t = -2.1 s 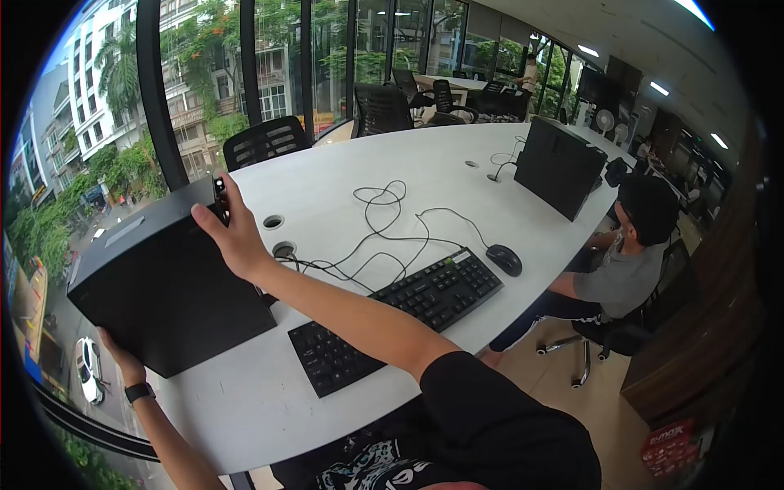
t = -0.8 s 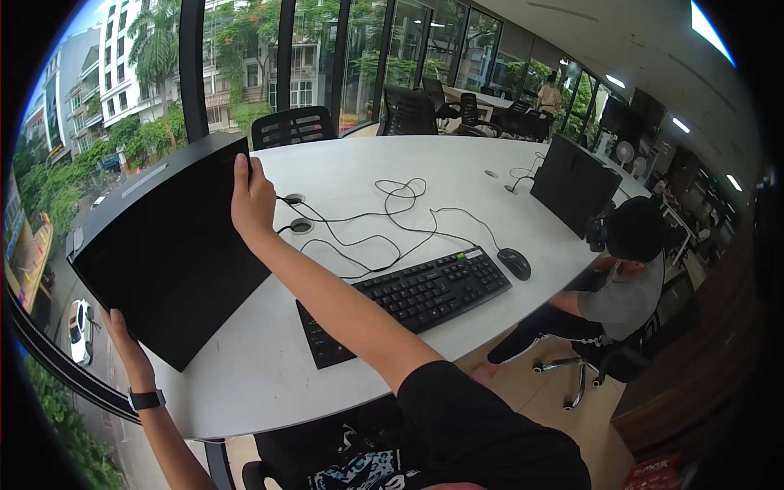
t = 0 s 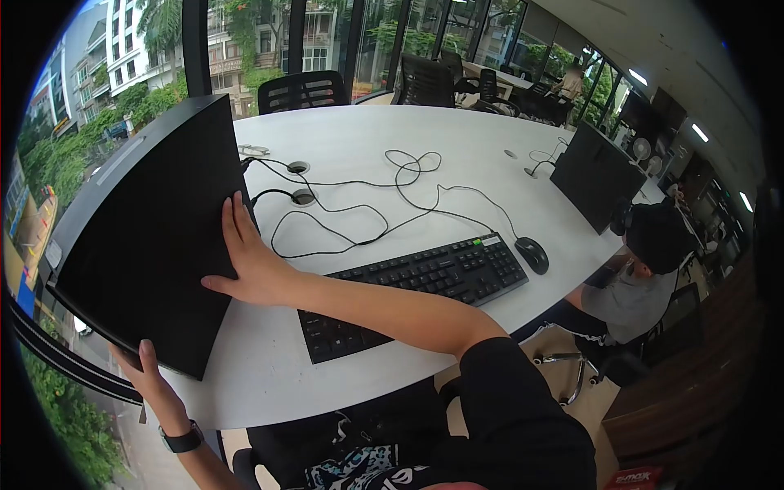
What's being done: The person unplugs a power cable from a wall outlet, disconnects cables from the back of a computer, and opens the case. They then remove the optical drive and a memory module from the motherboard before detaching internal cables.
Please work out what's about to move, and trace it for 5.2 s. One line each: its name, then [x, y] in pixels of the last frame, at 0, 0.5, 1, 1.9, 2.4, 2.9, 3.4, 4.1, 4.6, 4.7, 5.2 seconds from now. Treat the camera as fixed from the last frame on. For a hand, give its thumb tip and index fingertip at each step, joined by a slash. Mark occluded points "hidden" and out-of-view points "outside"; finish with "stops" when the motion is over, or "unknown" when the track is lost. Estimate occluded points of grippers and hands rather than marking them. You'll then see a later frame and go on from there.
black desktop computer case: [153, 239] [152, 251] [148, 270] [164, 270] [175, 276] [186, 268] [180, 277] [170, 292] [174, 293] [177, 295] [193, 302]
left hand: [138, 339]/[114, 318] [183, 359]/[141, 337] [243, 376]/[173, 366] [254, 378]/[169, 364] [248, 381]/[158, 358] [214, 392]/[171, 366] unknown
right hand: [211, 285]/[234, 201] [226, 304]/[244, 241] [238, 296]/[238, 236] [241, 295]/[236, 242] [252, 368]/[229, 289] [456, 373]/[442, 330] unknown

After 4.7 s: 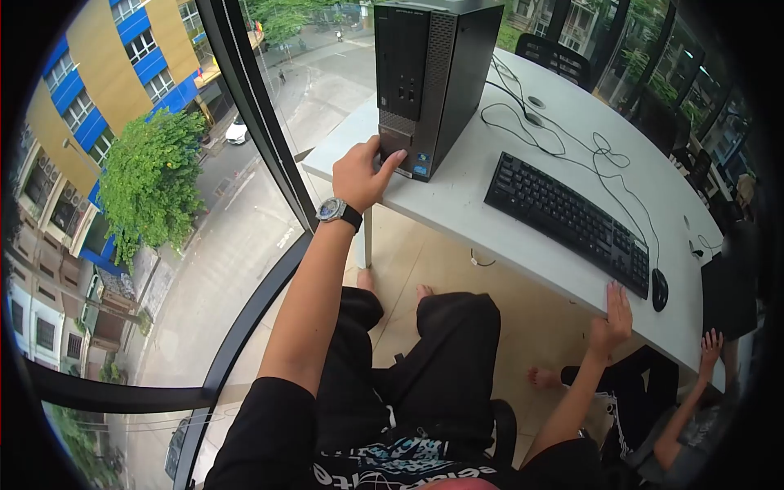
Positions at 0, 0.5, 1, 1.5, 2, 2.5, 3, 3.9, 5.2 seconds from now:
thick black power cable: [508, 93] [508, 93] [508, 93] [502, 235] [507, 226] [511, 218] [469, 250] stops
left hand: [404, 154]/[382, 153] [397, 237]/[392, 199] [439, 339]/[442, 336] [435, 328]/[436, 324] [439, 331]/[440, 327] [437, 334]/[438, 332] [404, 309]/[398, 301] [373, 306]/[376, 323] [390, 309]/[382, 304]
right hand: [610, 316]/[612, 285] [555, 324]/[563, 305] [526, 175]/[534, 182] [534, 172]/[532, 183] [552, 165]/[543, 170] [553, 158]/[545, 165] [480, 293]/[486, 283] [520, 382]/[521, 381] [546, 370]/[545, 362]

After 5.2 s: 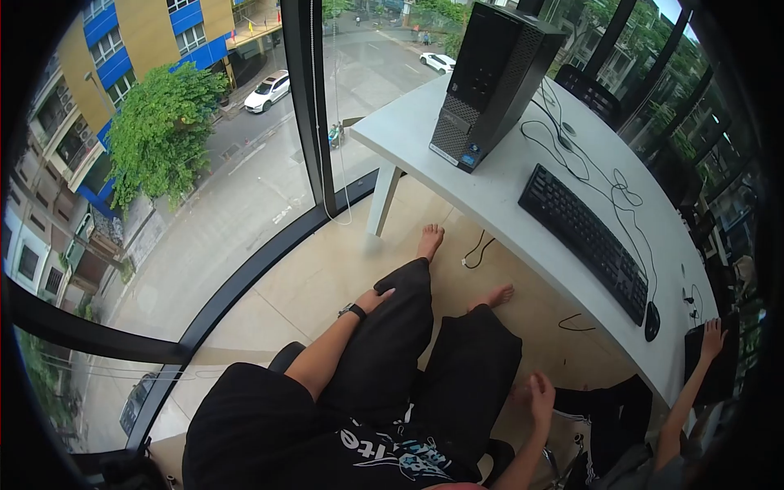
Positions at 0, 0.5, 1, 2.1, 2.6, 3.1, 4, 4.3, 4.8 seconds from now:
thick black power cable: [475, 255] [475, 255] [475, 255] [475, 255] [475, 255] [475, 255] [506, 237] [505, 236] [504, 250]
left hand: [395, 295]/[386, 290] [473, 179]/[484, 186] [469, 188]/[480, 208] [463, 185]/[472, 204] [467, 188]/[479, 209] [466, 319]/[459, 311] [470, 299]/[465, 302] [482, 298]/[471, 300] [471, 303]/[466, 305]
right hand: [538, 379]/[536, 372] [634, 333]/[624, 320] [630, 337]/[618, 326] [631, 339]/[617, 325] [631, 337]/[619, 324] [533, 259]/[531, 266] [559, 186]/[552, 194] [557, 186]/[552, 195] [540, 195]/[545, 207]

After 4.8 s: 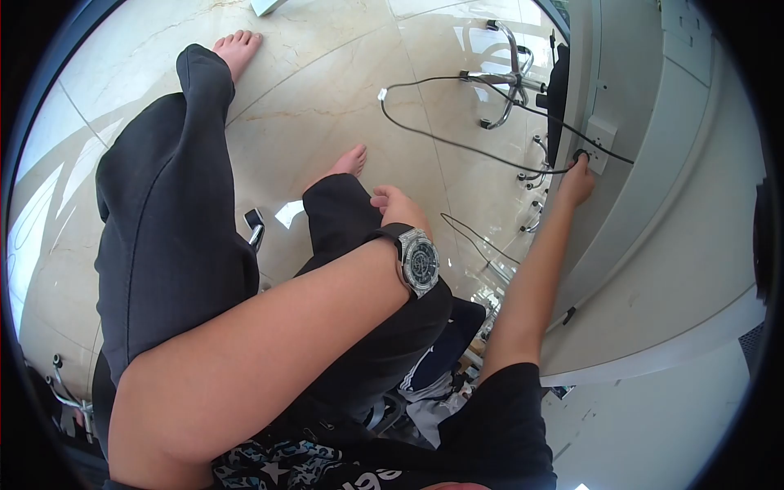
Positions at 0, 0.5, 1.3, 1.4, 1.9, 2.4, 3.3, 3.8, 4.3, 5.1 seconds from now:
thick black power cable: [484, 153] [496, 156] [716, 217] stops
left hand: [410, 243]/[393, 227] [414, 236]/[399, 220] [731, 359]/[684, 279] [736, 331]/[695, 260] [734, 336]/[692, 295] [750, 266]/[692, 231] [740, 341]/[636, 354] unknown
right hand: [583, 153]/[569, 162] [575, 141]/[574, 162] [526, 388]/[531, 364] [521, 374]/[524, 352] [516, 378]/[519, 363] [508, 375]/[516, 349] [520, 424]/[511, 393] [700, 356]/[701, 327] [753, 218]/[749, 153] [741, 194]/[743, 154]

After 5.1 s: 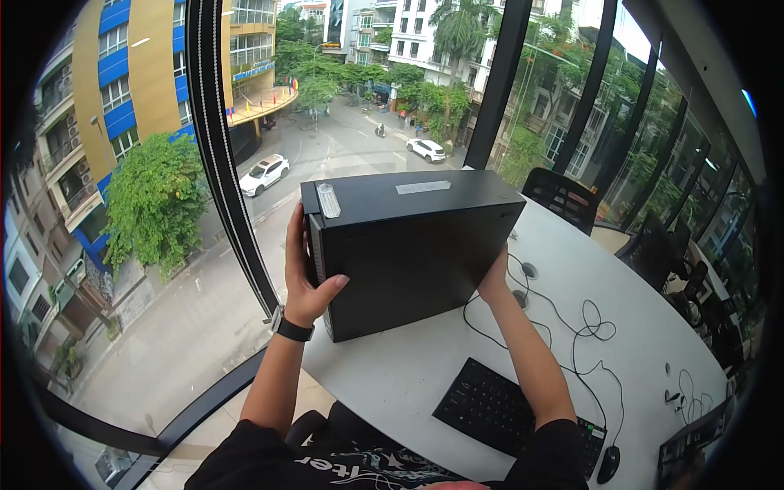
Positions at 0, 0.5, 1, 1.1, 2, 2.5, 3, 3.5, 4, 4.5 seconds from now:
black desktop computer case: [410, 251] [412, 246] [423, 234] [426, 232] [405, 229] [405, 227] [398, 226] [402, 228] [398, 230] [387, 222]
thin black keyboard USB cable: [593, 326] [593, 326] [593, 326] [593, 326] [593, 326] [518, 344] [577, 337] [592, 323] stops
left hand: [346, 280]/[300, 211] [334, 239]/[310, 207] [348, 194]/[345, 180] [350, 191]/[350, 177] [344, 210]/[358, 212] [343, 212]/[358, 215] [338, 215]/[350, 218] [339, 216]/[352, 217] [332, 217]/[346, 222] [331, 227]/[336, 224]
right hand: [503, 234]/[478, 224] [512, 247]/[485, 234] [496, 281]/[495, 263] [489, 288]/[496, 267] [531, 297]/[525, 295] [523, 315]/[514, 321] [573, 312]/[571, 318] [530, 261]/[533, 264] [520, 276]/[524, 277] [537, 301]/[536, 293]

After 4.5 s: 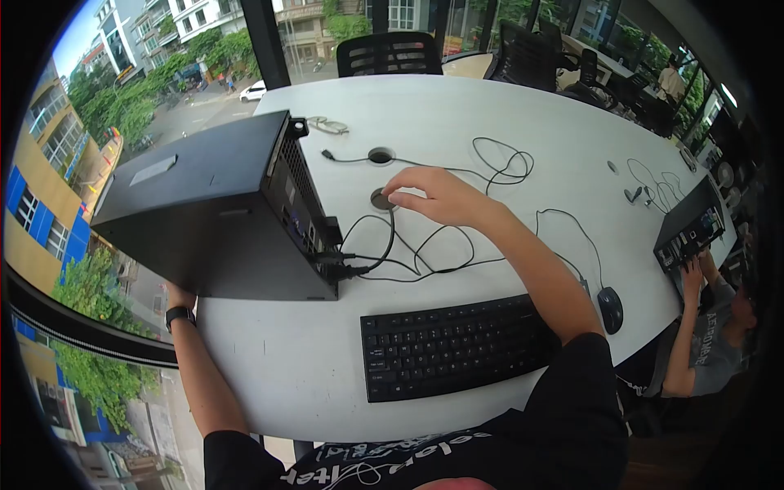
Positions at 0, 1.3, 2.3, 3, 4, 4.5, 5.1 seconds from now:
black desktop computer case: [220, 211] [209, 213] [221, 212] [204, 234] [205, 235] stops
thick black power cable: [385, 255] [385, 255] [385, 255] [373, 258] [363, 266] [368, 268] [370, 270]
thin black mouse USB cable: [435, 272] [519, 269] [519, 248] stops
left hand: [177, 265]/[181, 255] [157, 270]/[168, 261] [142, 252]/[152, 236] [274, 176]/[259, 132] [292, 173]/[253, 138] [285, 171]/[248, 145] unknown
right hand: [394, 203]/[389, 190] [580, 266]/[588, 263] [555, 253]/[554, 247] [343, 285]/[360, 271] [351, 278]/[366, 265] stops

